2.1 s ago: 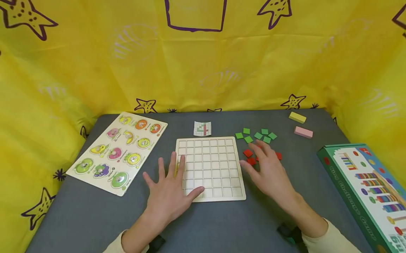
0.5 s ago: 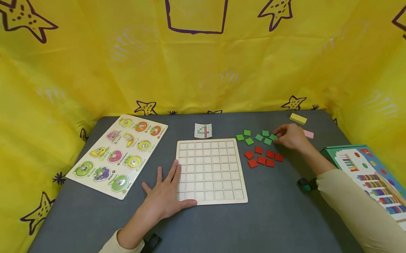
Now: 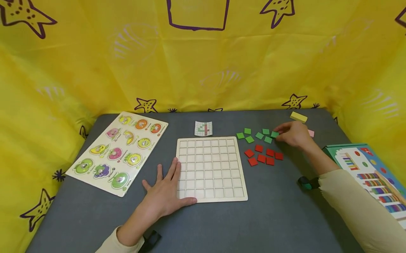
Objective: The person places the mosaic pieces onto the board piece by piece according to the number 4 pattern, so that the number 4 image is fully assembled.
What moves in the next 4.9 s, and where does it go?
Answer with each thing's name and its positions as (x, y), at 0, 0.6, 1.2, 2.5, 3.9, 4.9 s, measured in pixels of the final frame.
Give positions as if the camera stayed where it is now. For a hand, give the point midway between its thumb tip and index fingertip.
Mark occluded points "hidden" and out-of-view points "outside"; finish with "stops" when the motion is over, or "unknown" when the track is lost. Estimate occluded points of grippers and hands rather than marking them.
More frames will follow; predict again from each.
green square mosaic tile: (275, 134) (260, 134) (246, 136) (216, 141) stops
right hand: (275, 135) (261, 135) (246, 137) (215, 142) (215, 141) (253, 133)

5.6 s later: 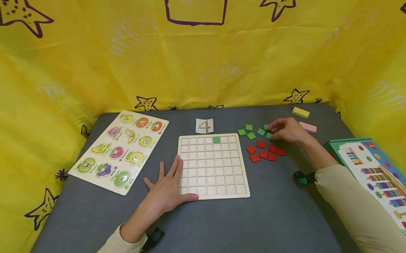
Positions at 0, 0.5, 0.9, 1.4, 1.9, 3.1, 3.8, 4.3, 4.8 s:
green square mosaic tile: (269, 135) (269, 135) (269, 135) (269, 135) (263, 135) (232, 142) (218, 144) (210, 146) (209, 146)
right hand: (269, 134) (269, 136) (269, 137) (269, 135) (262, 135) (231, 144) (216, 146) (208, 147) (206, 148)

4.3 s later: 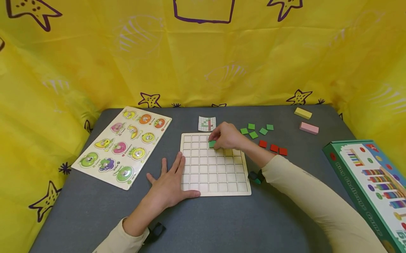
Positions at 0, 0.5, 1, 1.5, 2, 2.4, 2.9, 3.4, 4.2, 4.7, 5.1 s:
right hand: (211, 145) (209, 146) (209, 147) (212, 142) (225, 134) (237, 128) (248, 125) stops

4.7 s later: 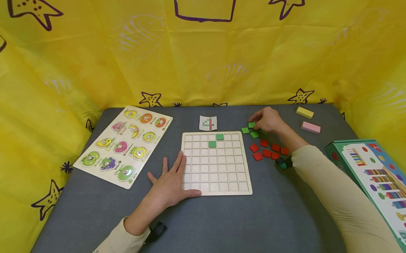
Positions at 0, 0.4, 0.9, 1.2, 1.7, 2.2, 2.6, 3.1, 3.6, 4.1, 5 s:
light green square mosaic tile: (252, 124) (249, 126) (244, 128) (240, 132) (231, 138) (221, 143) (211, 147) (206, 149) stops
right hand: (251, 125) (249, 126) (244, 129) (239, 133) (230, 140) (219, 146) (209, 149) (204, 152) (202, 153) (201, 153) (217, 134)

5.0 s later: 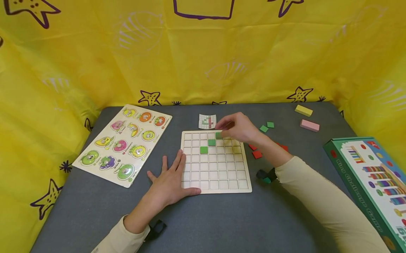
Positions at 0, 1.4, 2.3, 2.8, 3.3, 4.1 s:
light green square mosaic tile: (245, 128) (245, 128) (244, 128) (243, 127) (239, 129) (221, 143)
right hand: (217, 132) (245, 128) (243, 128) (242, 127) (237, 130) (219, 145)

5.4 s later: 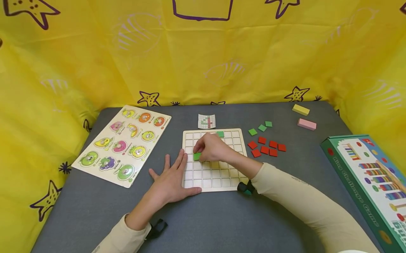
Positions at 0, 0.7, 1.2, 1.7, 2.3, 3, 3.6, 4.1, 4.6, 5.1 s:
right hand: (196, 158) (197, 158) (197, 156) (204, 144) (225, 130) (253, 119) (262, 126) (261, 129) (261, 130) (258, 129)

